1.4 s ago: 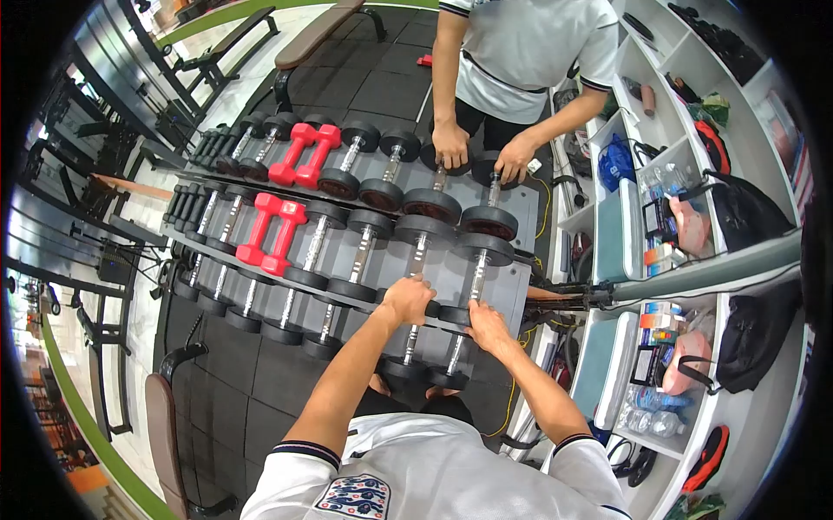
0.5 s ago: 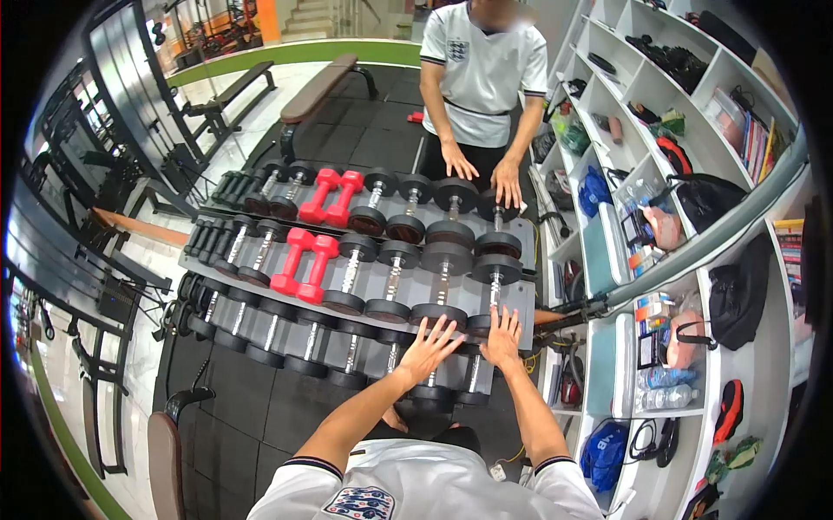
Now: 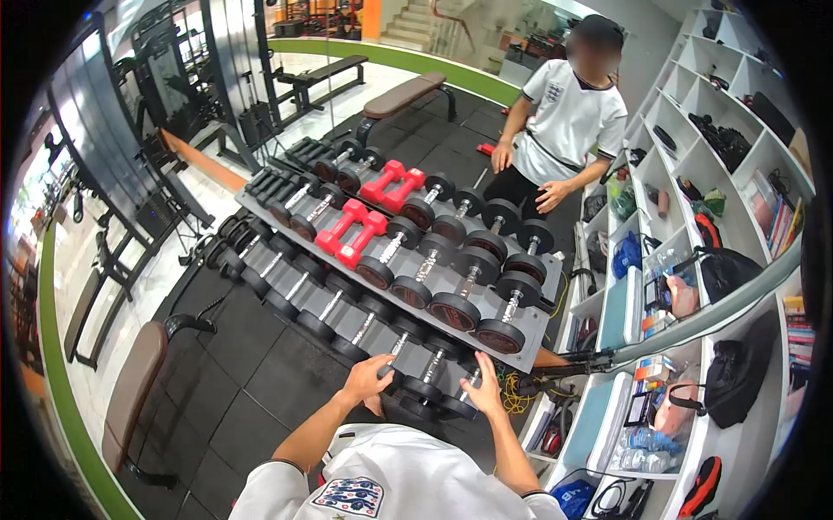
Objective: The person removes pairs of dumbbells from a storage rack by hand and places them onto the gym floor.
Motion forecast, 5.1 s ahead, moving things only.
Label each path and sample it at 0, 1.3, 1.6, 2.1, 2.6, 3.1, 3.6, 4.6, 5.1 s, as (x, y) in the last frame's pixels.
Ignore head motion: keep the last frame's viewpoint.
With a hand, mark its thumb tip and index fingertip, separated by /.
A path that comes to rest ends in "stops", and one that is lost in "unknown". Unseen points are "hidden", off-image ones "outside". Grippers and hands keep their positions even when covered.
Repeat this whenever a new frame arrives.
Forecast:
left hand: (393, 373)/(394, 357) (239, 459)/(235, 442) (207, 459)/(203, 443) (167, 431)/(166, 419) (144, 397)/(145, 387) (120, 367)/(124, 355) (124, 333)/(130, 320) (172, 239)/(181, 231) (192, 203)/(202, 196)
right hand: (462, 382)/(478, 353) (271, 463)/(267, 440) (232, 461)/(229, 439) (194, 430)/(192, 405) (154, 389)/(157, 367) (137, 368)/(146, 352) (141, 344)/(154, 331) (173, 250)/(189, 239) (193, 208)/(208, 196)

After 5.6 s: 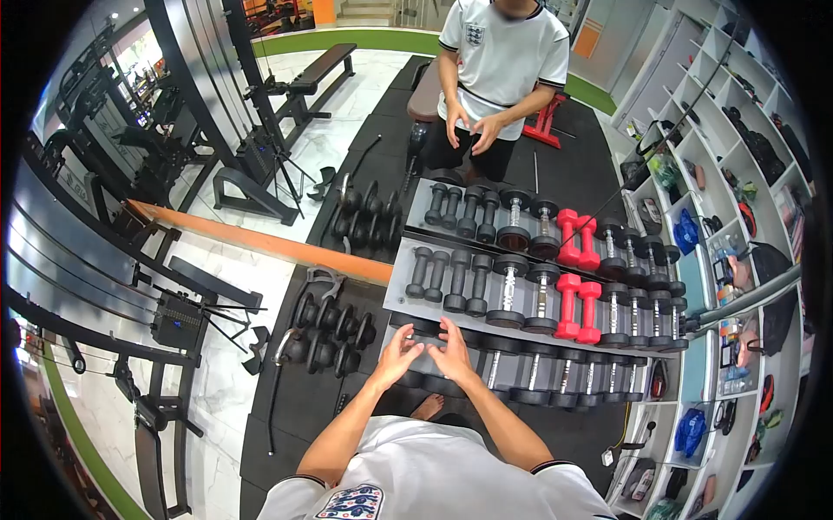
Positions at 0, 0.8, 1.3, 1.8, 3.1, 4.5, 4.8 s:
small black dumbbell: (419, 272) (421, 267) (421, 268) (418, 270) (402, 322) (464, 444) (469, 486)
small black dumbbell: (437, 276) (439, 270) (438, 268) (436, 272) (431, 333) (493, 436) (496, 476)
left hand: (422, 346)/(411, 325) (422, 281)/(412, 268) (424, 279)/(412, 266) (423, 280)/(410, 267) (413, 315)/(412, 330) (478, 438)/(480, 446) (483, 483)/(486, 488)
right hand: (429, 348)/(444, 318) (425, 288)/(443, 271) (428, 283)/(445, 268) (426, 278)/(445, 272) (432, 311)/(418, 325) (485, 431)/(482, 437) (488, 477)/(486, 481)

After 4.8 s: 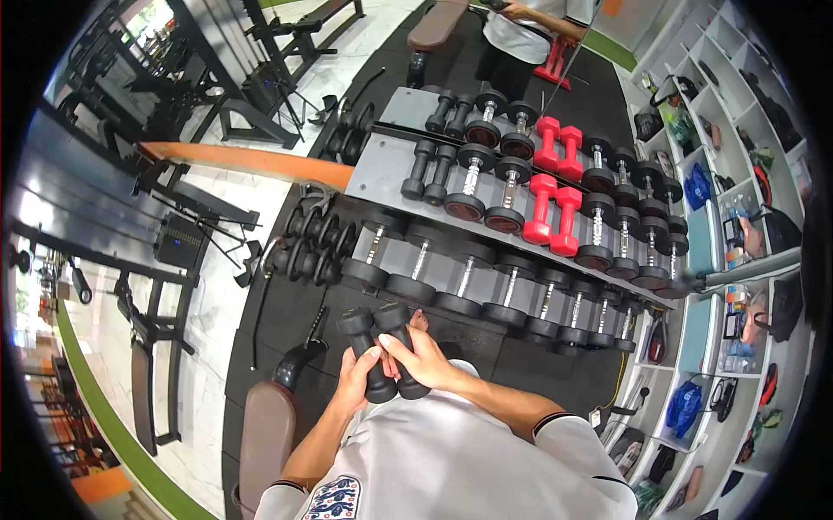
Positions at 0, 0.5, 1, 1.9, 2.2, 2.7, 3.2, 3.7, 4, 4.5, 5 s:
small black dumbbell: (367, 354) (399, 484) outside outside outside outside outside outside outside outside (354, 494)
small black dumbbell: (402, 350) (430, 478) (488, 517) outside outside outside outside outside outside (355, 519) (355, 491)
left hand: (377, 348)/(386, 361) (408, 482)/(418, 488) (472, 519)/(478, 516) outside outside outside outside outside outside outside/(356, 519) (352, 494)/(355, 495)
right hand: (382, 338)/(387, 351) (414, 473)/(414, 470) (477, 511)/(475, 512) outside outside outside outside outside outside outside/(358, 514) (357, 493)/(356, 487)

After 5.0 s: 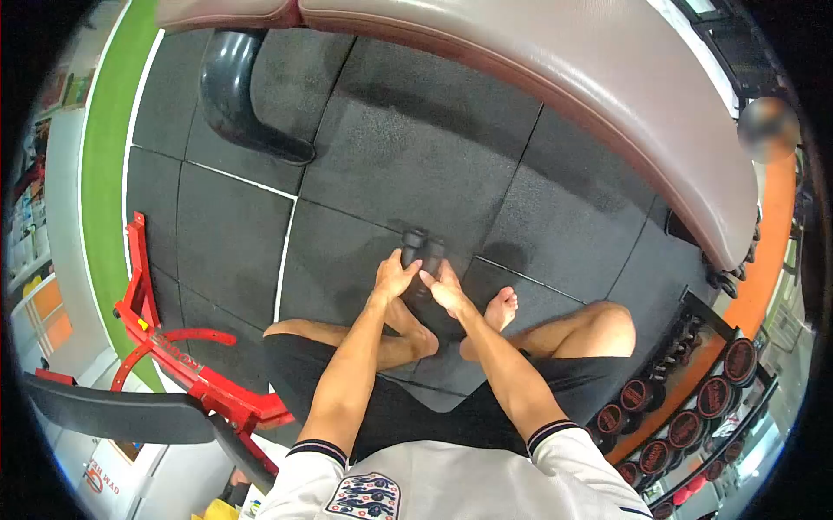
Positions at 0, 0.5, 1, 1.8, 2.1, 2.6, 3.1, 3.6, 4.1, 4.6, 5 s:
small black dumbbell: (410, 256) (404, 224) (408, 225) (408, 228) (418, 233) (418, 233) hidden hidden hidden hidden hidden
small black dumbbell: (429, 268) (424, 234) (428, 235) (432, 238) (437, 242) (437, 242) hidden hidden hidden hidden hidden
left hand: (420, 262)/(401, 253) (414, 232)/(396, 226) (415, 235)/(399, 218) (427, 215)/(390, 196) (467, 263)/(428, 237) (607, 434)/(581, 380) unknown
right hand: (423, 273)/(431, 262) (419, 250)/(426, 235) (419, 252)/(431, 237) (432, 268)/(439, 234) (455, 307)/(450, 282) (692, 455)/(716, 430) unknown

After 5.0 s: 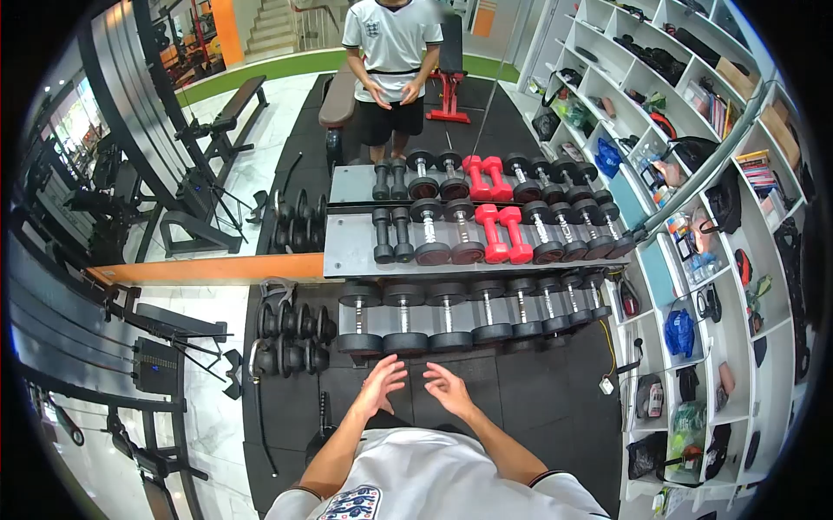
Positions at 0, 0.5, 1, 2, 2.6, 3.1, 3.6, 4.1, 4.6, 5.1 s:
medium black dumbbell: (383, 235) (383, 235) (382, 225) (379, 227) (360, 231) stops
medium black dumbbell: (402, 234) (402, 234) (402, 234) (402, 234) (402, 234) (402, 234) (396, 234) (397, 234) (392, 241) (436, 290)
left hand: (391, 366)/(395, 356) (383, 275)/(382, 269) (393, 244)/(387, 227) (387, 234)/(373, 215) (370, 243)/(353, 225) (366, 239)/(355, 234) stops
right hand: (429, 388)/(430, 365) (408, 290)/(409, 268) (405, 252)/(405, 237) (404, 263)/(399, 231) (404, 262)/(395, 234) (400, 247)/(396, 229) (385, 234)/(404, 227) (389, 234)/(400, 235) (380, 235)/(383, 244) (420, 284)/(426, 290)

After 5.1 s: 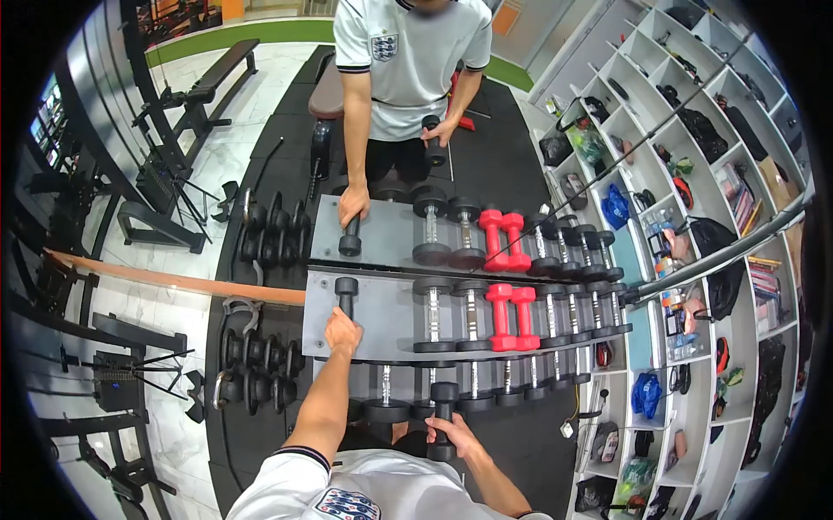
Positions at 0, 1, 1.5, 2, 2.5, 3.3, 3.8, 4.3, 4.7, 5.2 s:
medium black dumbbell: (346, 307) (439, 500) outside outside outside outside outside outside outside outside
medium black dumbbell: (442, 420) (479, 484) outside outside outside outside outside outside outside outside
left hand: (352, 324)/(341, 316) (456, 501)/(452, 494) outside outside outside outside outside outside outside outside
right hand: (428, 420)/(433, 423) (465, 486)/(464, 485) outside outside outside outside outside outside outside outside

